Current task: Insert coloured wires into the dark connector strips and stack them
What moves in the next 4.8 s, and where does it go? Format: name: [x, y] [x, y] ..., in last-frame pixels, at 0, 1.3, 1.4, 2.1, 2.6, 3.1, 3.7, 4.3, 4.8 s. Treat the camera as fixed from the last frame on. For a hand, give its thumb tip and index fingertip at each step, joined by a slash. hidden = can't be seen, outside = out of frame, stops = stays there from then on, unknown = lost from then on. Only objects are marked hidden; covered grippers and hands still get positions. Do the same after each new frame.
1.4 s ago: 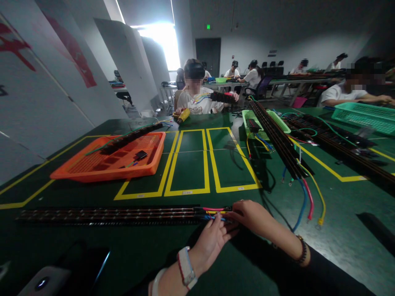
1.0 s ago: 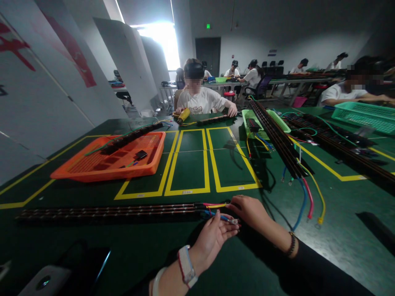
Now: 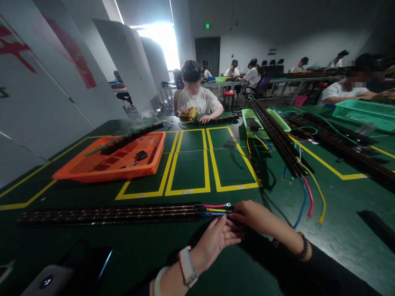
left hand: [227, 215]/[234, 224] [224, 212]/[234, 217] [220, 210]/[230, 214] [219, 208]/[229, 217] [222, 210]/[235, 221] [221, 210]/[235, 215] [222, 212]/[231, 217] stops
right hand: [233, 215]/[239, 220] [225, 212]/[224, 214] [224, 213]/[223, 215] [225, 214]/[227, 212] [224, 204]/[230, 211] [227, 209]/[235, 213] [228, 214]/[236, 221] [228, 204]/[233, 208] [230, 220]/[240, 223]

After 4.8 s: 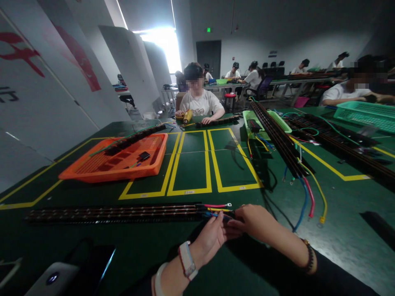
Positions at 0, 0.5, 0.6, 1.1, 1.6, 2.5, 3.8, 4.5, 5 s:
left hand: [224, 211]/[231, 217] [226, 215]/[233, 226] [227, 216]/[233, 227] [227, 215]/[232, 226] [228, 214]/[234, 218] [219, 207]/[230, 217] [222, 209]/[233, 215] [221, 208]/[228, 215] [222, 209]/[230, 214]
right hand: [231, 220]/[241, 224] [231, 213]/[236, 218] [231, 215]/[238, 220] [228, 214]/[221, 200] [225, 210]/[225, 211] [224, 215]/[230, 213] [228, 213]/[235, 220] [228, 206]/[234, 208] [230, 218]/[237, 219]

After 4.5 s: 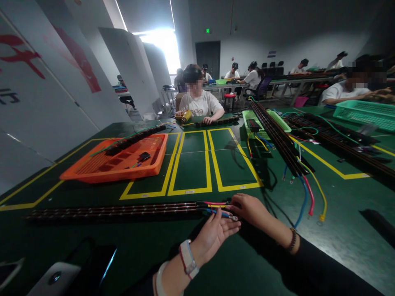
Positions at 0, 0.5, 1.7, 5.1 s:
dark connector strip with red, yellow and blue wires: [126, 211] [126, 212] [119, 216] [273, 127]
left hand: [221, 207]/[228, 214] [222, 208]/[230, 213] [252, 256]/[234, 282] [248, 252]/[233, 278]
right hand: [228, 205]/[235, 207] [231, 217]/[237, 218] [201, 219]/[200, 204] [277, 122]/[288, 124]

